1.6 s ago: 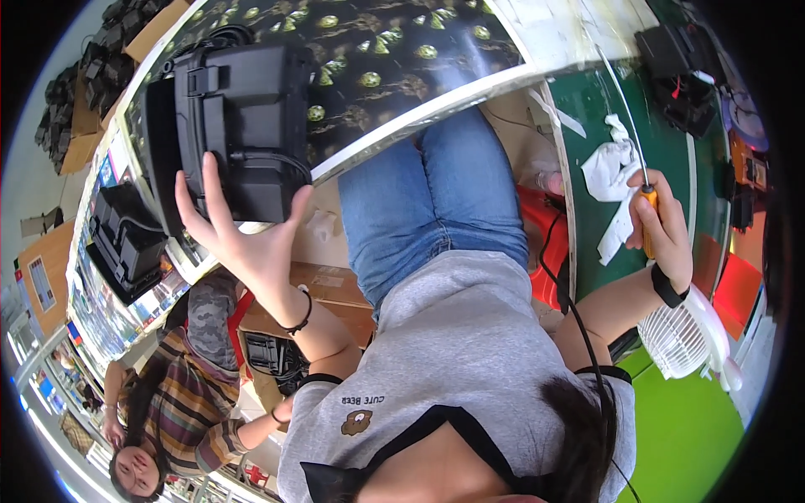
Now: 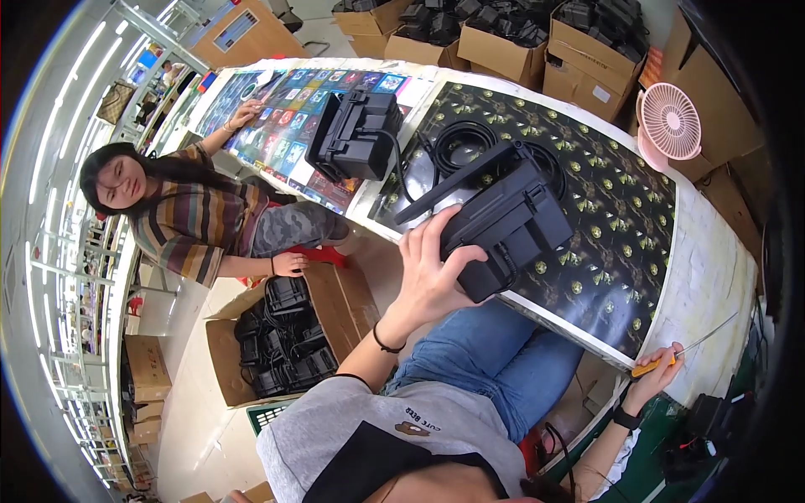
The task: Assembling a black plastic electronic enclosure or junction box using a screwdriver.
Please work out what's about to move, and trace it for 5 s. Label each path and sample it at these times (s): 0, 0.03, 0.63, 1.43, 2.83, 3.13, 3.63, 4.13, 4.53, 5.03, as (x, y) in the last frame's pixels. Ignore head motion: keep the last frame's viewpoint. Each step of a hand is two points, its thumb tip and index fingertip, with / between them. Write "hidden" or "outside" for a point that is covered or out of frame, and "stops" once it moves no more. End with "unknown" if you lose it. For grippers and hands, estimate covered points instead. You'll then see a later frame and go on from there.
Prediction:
orange-handled long screwdriver: (673, 356) (674, 356) (678, 354) (675, 355) (710, 375) (713, 438) (717, 438) (704, 336) (685, 350) (732, 384)
black plastic enclosure with cable: (501, 224) (501, 224) (468, 195) (412, 160) stops
open black enclosure with red wire: (698, 436) (698, 436) (698, 436) (698, 436) (698, 436) (702, 423) (705, 413) (682, 300) (617, 286) (595, 269)
left hand: (482, 288)/(481, 253) (485, 286)/(483, 252) (478, 261)/(465, 233) (440, 217)/(389, 171) (408, 303)/(416, 293) (468, 311)/(481, 305) (514, 356)/(530, 358) (497, 272)/(511, 265) (563, 307)/(581, 270) (541, 301)/(560, 258)
right hand: (672, 349)/(673, 342) (673, 349)/(673, 342) (675, 349)/(675, 341) (674, 349)/(674, 343) (705, 371)/(711, 366) (713, 432)/(719, 432) (709, 429)/(711, 426) (684, 333)/(687, 325) (668, 348)/(669, 340) (731, 375)/(731, 375)

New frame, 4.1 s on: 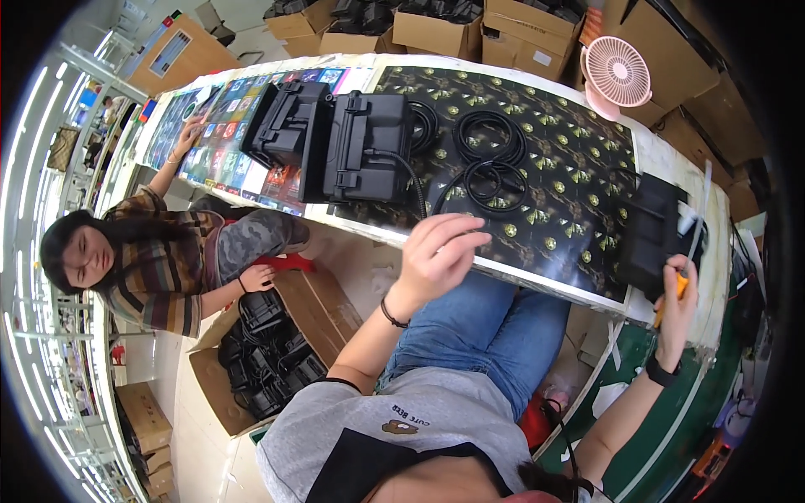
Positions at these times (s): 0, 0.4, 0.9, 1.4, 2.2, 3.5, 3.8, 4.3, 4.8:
orange-handled long screwdriver: (687, 267) (671, 283) (723, 308) (730, 307) (735, 354) (695, 377) (696, 373) (699, 347) (658, 310)
open black enclosure with red wire: (657, 236) (590, 234) (565, 222) (557, 225) (564, 224) (595, 224) (595, 224) (595, 224) (600, 230)
black enclosure with red wire: (751, 311) (751, 311) (751, 311) (749, 296) (737, 339) (660, 408) (661, 413) stops
left hand: (467, 241)/(481, 232) (541, 263)/(553, 224) (517, 263)/(527, 217) (507, 260)/(510, 232) (512, 263)/(521, 227) (398, 298)/(408, 293) (404, 312)/(412, 311) (510, 259)/(524, 256) (571, 245)/(562, 192)
right hand: (666, 267)/(667, 260) (653, 284)/(652, 276) (721, 300)/(721, 300) (730, 300)/(735, 298) (732, 353)/(735, 352) (687, 374)/(694, 361) (685, 367)/(698, 360) (693, 338)/(699, 322) (654, 298)/(654, 276)

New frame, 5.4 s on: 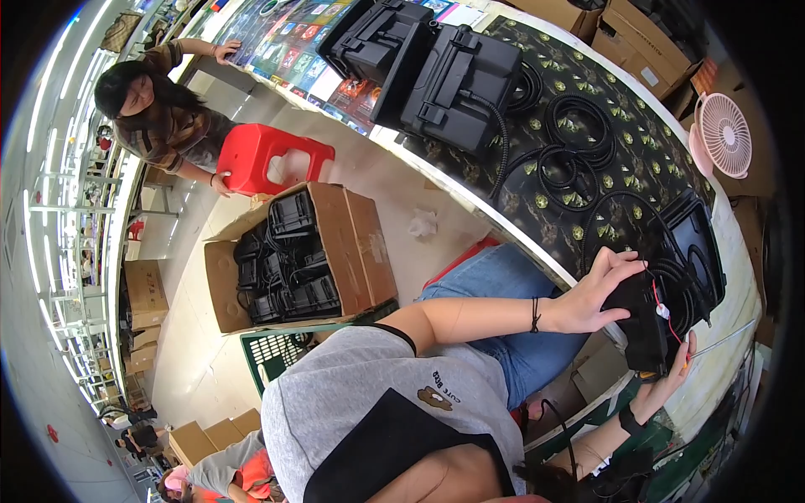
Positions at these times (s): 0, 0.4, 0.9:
open black enclosure with red wire: (659, 299) (661, 301) (639, 292)
left hand: (621, 318)/(642, 264) (613, 319)/(632, 281) (576, 297)/(598, 284)
right hand: (688, 348)/(693, 331) (672, 353)/(687, 344) (650, 351)/(672, 342)

